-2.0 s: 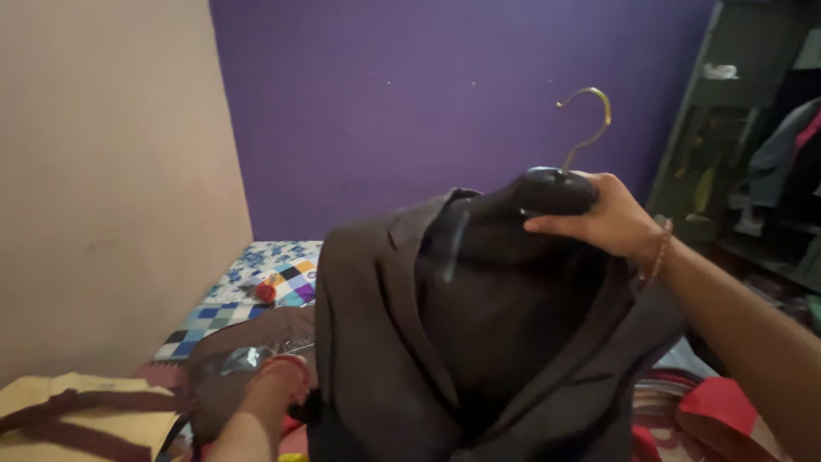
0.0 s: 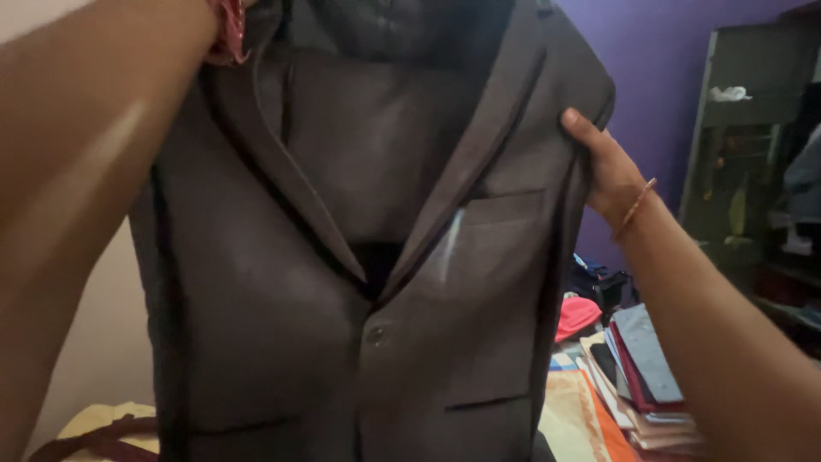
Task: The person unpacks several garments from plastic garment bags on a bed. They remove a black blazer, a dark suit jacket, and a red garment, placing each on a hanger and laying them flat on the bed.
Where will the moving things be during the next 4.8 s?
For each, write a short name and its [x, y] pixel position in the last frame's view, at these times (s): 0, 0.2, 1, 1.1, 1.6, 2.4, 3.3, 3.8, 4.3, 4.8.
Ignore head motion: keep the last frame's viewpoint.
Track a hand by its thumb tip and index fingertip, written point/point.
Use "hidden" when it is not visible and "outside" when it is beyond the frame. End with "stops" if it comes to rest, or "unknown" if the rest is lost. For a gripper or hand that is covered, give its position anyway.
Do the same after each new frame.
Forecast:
dark grey suit on a hanger: [372, 308] [372, 321] [420, 355] [419, 343] [438, 337] [430, 445] outside outside stops
right hand: [569, 110]/[551, 103] [543, 128]/[531, 122] [576, 195]/[582, 186] [584, 169]/[591, 159] [605, 121]/[643, 127] [531, 385]/[538, 371] [472, 434]/[477, 406] [458, 457]/[460, 451] outside outside

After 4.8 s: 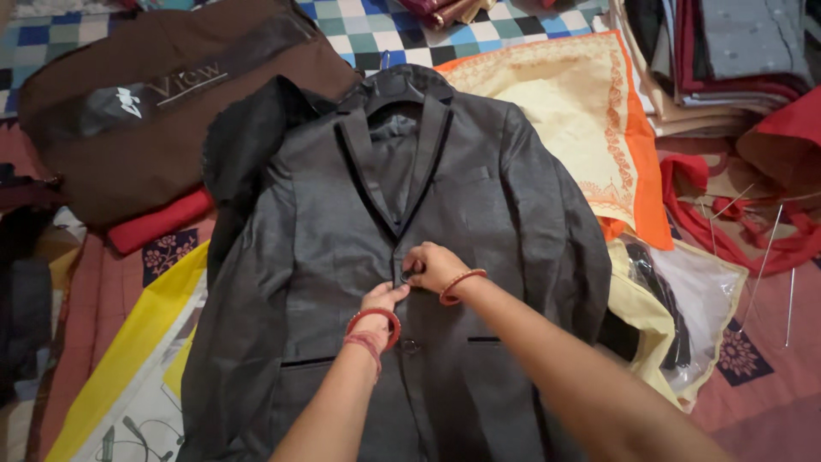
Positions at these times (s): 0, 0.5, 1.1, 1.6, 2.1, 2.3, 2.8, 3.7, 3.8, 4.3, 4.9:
dark grey suit on a hanger: [404, 267] [400, 269] [404, 274] [405, 285] [410, 294] [408, 292] [407, 310] [406, 329] [405, 319] [403, 274] [397, 237]
left hand: [406, 286]/[405, 284] [409, 288]/[411, 289] [405, 351]/[407, 337] [418, 358]/[418, 358] [424, 362]/[419, 357] [431, 385]/[437, 367] [399, 364]/[390, 339] [323, 334]/[316, 297] [322, 333]/[317, 295] [323, 260]/[329, 248] [271, 211]/[274, 195]
right hand: [412, 283]/[409, 267] [414, 284]/[412, 280] [419, 347]/[416, 340] [426, 360]/[425, 353] [438, 368]/[433, 364] [430, 367]/[439, 354] [492, 370]/[488, 331] [498, 302]/[492, 293] [487, 305]/[483, 293] [452, 250]/[452, 246] [442, 207]/[433, 194]

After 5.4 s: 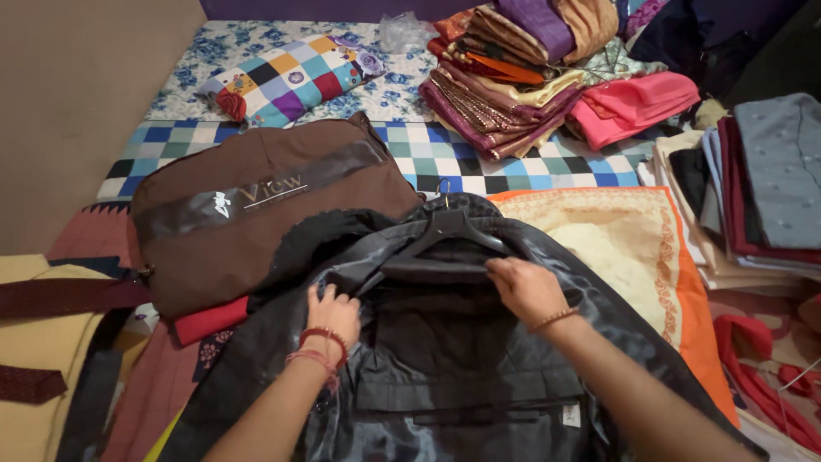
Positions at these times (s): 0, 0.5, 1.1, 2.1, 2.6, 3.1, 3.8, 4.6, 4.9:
dark grey suit on a hanger: [455, 366] [457, 364] [499, 311] stops
brown garment bag with clear front: [263, 208] [263, 208] [263, 208] [263, 208] [263, 208] [263, 208] [289, 205] [258, 131] [220, 213]
left hand: [355, 317]/[352, 307] [387, 300]/[391, 289] [424, 357]/[418, 334] [318, 414]/[317, 395] [248, 350]/[248, 342] [230, 281]/[199, 253] [208, 228]/[196, 241] [227, 87]/[230, 61] [272, 339]/[313, 302]
right hand: [492, 274]/[489, 265] [484, 380]/[497, 375] [471, 359]/[468, 317] [464, 437]/[468, 417] [329, 412]/[335, 388] [283, 309]/[286, 295] [315, 309]/[308, 301] [282, 111]/[308, 104] [220, 228]/[287, 174]

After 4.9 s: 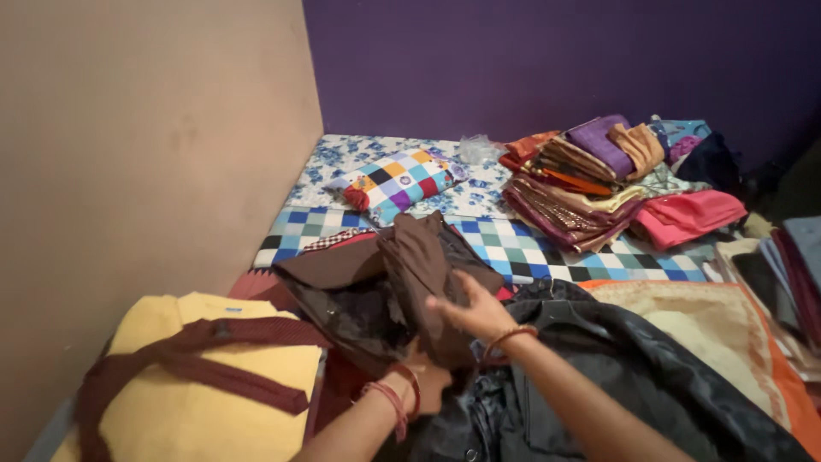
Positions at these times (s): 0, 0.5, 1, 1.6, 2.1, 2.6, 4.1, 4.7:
brown garment bag with clear front: [391, 293] [409, 335] [451, 362] [455, 381] [449, 372] [451, 376] [515, 349] outside
left hand: [435, 396]/[461, 368] [436, 457]/[451, 442] [420, 417]/[419, 414] [444, 441]/[447, 434] [532, 460]/[523, 453] [523, 456]/[518, 452] [618, 177]/[610, 164] outside
right hand: [430, 305]/[459, 268] [486, 339]/[487, 324] [544, 431]/[539, 425] outside outside outside [576, 340]/[680, 277] outside

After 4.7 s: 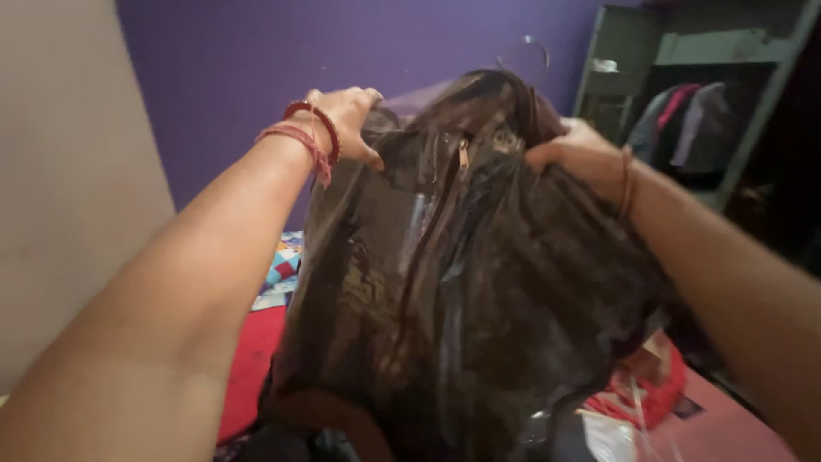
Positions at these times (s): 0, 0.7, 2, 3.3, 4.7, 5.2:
brown garment bag with clear front: [468, 276] [771, 330] [592, 359] [564, 348] [571, 367] [574, 377]
left hand: [380, 168]/[377, 99] [711, 209]/[672, 190] [545, 317]/[530, 285] [531, 309]/[534, 300] [555, 361]/[560, 343] [557, 373]/[553, 351]
right hand: [528, 163]/[519, 145] outside [598, 280]/[589, 270] [552, 303]/[548, 298] [581, 356]/[577, 354] [610, 401]/[606, 399]

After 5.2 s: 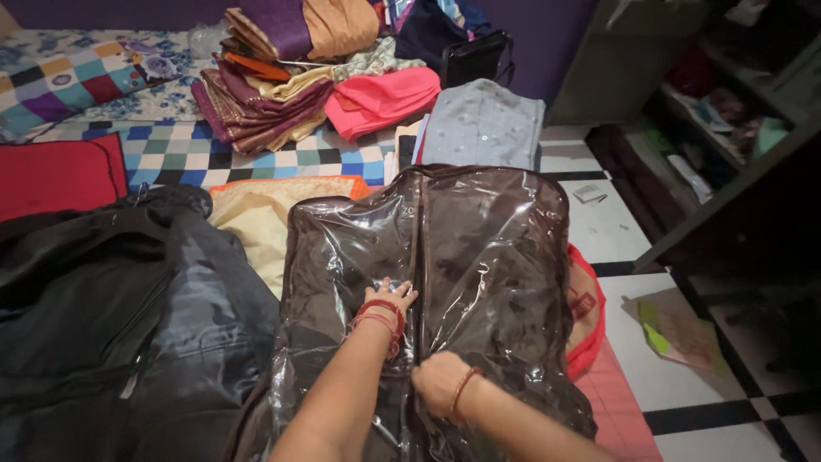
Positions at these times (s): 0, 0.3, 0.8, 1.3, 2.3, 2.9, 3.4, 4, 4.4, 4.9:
brown garment bag with clear front: [423, 334] [423, 333] [416, 346] [417, 367] [426, 415] [411, 374] [417, 341] [422, 336] [419, 329] [430, 332]
left hand: [399, 325]/[416, 292] [425, 339]/[409, 322] [405, 344]/[400, 340] [416, 358]/[388, 367] outside/[427, 447] [380, 389]/[386, 368] [382, 382]/[412, 346] [332, 352]/[346, 325] [417, 334]/[401, 308] [373, 312]/[369, 309]
right hand: [430, 391]/[430, 384] [428, 386]/[430, 378] [422, 419]/[424, 415] outside outside [440, 460]/[445, 446] [432, 379]/[420, 360] [527, 321]/[528, 322] [453, 335]/[444, 318] [459, 364]/[439, 335]

